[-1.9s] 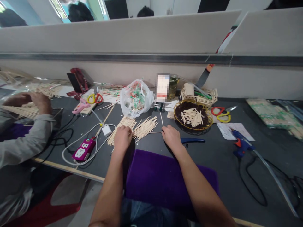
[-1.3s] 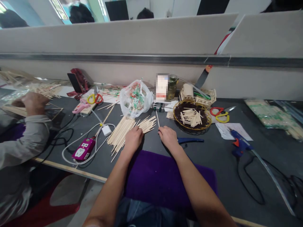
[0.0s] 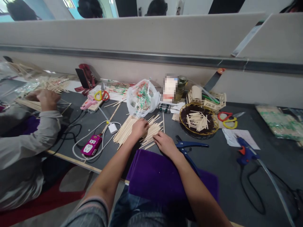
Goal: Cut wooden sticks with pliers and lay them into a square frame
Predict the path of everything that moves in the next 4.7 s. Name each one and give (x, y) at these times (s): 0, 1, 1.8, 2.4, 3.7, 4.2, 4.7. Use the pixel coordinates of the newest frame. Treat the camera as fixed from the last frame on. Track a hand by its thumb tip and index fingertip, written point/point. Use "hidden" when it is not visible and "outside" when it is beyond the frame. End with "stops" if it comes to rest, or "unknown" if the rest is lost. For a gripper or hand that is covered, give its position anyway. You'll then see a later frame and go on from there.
woven basket of short sticks: (198, 120) (198, 120) (198, 120) (198, 120) (197, 118) (191, 122) (191, 121)
left hand: (148, 125)/(148, 126) (143, 126)/(143, 127) (140, 128)/(141, 129) (147, 132)/(148, 131) (185, 129)/(188, 128) (179, 130)/(181, 130) (179, 130)/(181, 130)
right hand: (155, 141)/(153, 138) (154, 130)/(152, 124) (151, 126)/(151, 127) (173, 135)/(172, 132) (218, 111)/(217, 110) (213, 108)/(221, 105) (211, 108)/(222, 106)

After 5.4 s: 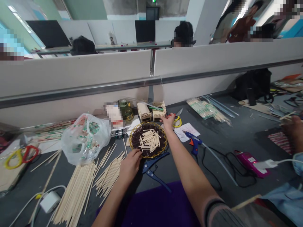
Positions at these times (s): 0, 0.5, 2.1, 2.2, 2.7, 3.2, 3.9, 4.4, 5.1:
bunch of cut wooden sticks: (109, 176) (109, 176) (109, 176) (109, 176) (109, 176) (109, 176) (119, 170) (120, 169) (121, 167)
single wooden stick: (125, 147) (125, 147) (125, 147) (125, 147) (125, 147) (125, 147) (125, 147) (125, 147) (131, 157)
left hand: (140, 156)/(143, 154) (140, 157)/(143, 154) (145, 153)/(147, 150) (144, 154)/(146, 147) (129, 183)/(134, 176) (92, 209)/(99, 200) (123, 178)/(115, 170) (120, 178)/(117, 174) (119, 177)/(119, 171)

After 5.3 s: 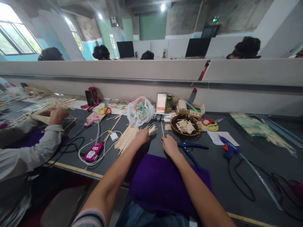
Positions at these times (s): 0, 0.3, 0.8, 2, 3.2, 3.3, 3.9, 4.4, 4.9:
bunch of cut wooden sticks: (150, 130) (140, 127) (128, 130) (138, 134) (140, 137) (139, 141) stops
single wooden stick: (162, 129) (157, 128) (148, 130) hidden hidden hidden hidden hidden hidden
cut wooden stick: hidden hidden hidden hidden (151, 141) (151, 141) (157, 137) (171, 146) (176, 150)
cut wooden stick: hidden hidden hidden hidden hidden hidden (144, 125) (154, 134) (154, 140)
left hand: (147, 137)/(148, 136) (142, 131)/(141, 132) (132, 130)/(132, 131) (140, 136)/(141, 137) (147, 128)/(145, 129) (149, 124)/(149, 127) (142, 124)/(142, 125) (155, 136)/(156, 137) (153, 142)/(153, 145)
right hand: (164, 141)/(162, 141) (156, 139)/(154, 141) (152, 134)/(149, 128) (157, 141)/(152, 140) (143, 192)/(137, 179) (149, 173)/(144, 170) (158, 142)/(157, 140) (173, 143)/(171, 142) (178, 147)/(175, 145)

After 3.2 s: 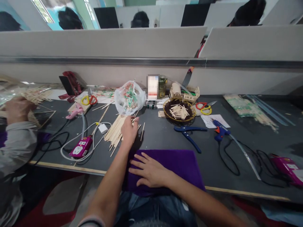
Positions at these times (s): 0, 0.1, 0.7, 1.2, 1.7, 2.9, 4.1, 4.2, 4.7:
cut wooden stick: (143, 131) (143, 131) (149, 126) (164, 134) (169, 137) stops
cut wooden stick: hidden hidden (134, 115) (146, 124) (146, 129) (151, 135) (154, 138) stops
short wooden stick: hidden hidden hidden hidden (147, 129) (161, 125) stops
left hand: (137, 118)/(135, 119) (139, 114)/(140, 117) (132, 114)/(132, 115) (147, 125)/(148, 126) (145, 132)/(145, 135) (151, 127)/(152, 125) (156, 127)/(157, 127) stops
right hand: (137, 182)/(130, 170) (142, 164)/(137, 161) (151, 131)/(149, 129) (165, 131)/(164, 129) (171, 134)/(168, 133) (166, 123)/(165, 124) (167, 131)/(168, 130) stops

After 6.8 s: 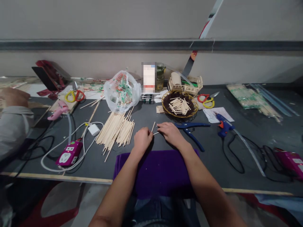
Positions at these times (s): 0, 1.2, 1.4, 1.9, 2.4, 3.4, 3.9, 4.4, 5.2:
cut wooden stick: (156, 133) (157, 135) (160, 136) (162, 139) (157, 128) (156, 121) (158, 122) stops
short wooden stick: (153, 127) (150, 126) (151, 126) (152, 126) (148, 127) (140, 124) stops
miniature wooden stick bed: (192, 84) (192, 84) (192, 84) (192, 84) (192, 84) (192, 84) (192, 83) (192, 82) (202, 79)
left hand: (151, 133)/(150, 135) (149, 132)/(149, 135) (150, 132)/(149, 135) (150, 131)/(150, 134) (147, 131)/(147, 133) (157, 124)/(154, 123) (159, 125)/(159, 126) stops
right hand: (162, 131)/(156, 131) (161, 134)/(161, 136) (163, 131)/(163, 131) (164, 130)/(164, 130) (163, 129)/(163, 128) (163, 124)/(161, 125) unknown

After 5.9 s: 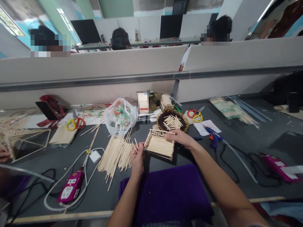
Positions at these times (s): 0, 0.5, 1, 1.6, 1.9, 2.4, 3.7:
cut wooden stick: (136, 144) (148, 160) (143, 148) (148, 147) (148, 146) (148, 146) (150, 147)
cut wooden stick: (134, 147) (145, 163) (141, 151) (146, 149) (146, 149) (146, 148) (148, 151)
miniature wooden stick bed: (160, 144) (165, 149) (192, 108) (189, 98) (186, 101) (182, 102) (186, 103)
translucent glue stick: (176, 102) (176, 102) (176, 102) (176, 102) (176, 102) (176, 102) (159, 86)
left hand: (142, 143)/(145, 144) (156, 159)/(155, 157) (150, 147)/(149, 146) (154, 146)/(152, 146) (155, 146)/(153, 146) (154, 145)/(153, 146) (154, 147)/(155, 149)
right hand: (164, 136)/(163, 140) (170, 140)/(163, 141) (200, 108)/(198, 107) (194, 99)/(194, 98) (191, 101)/(191, 100) (186, 102)/(186, 103) (165, 99)/(168, 94)

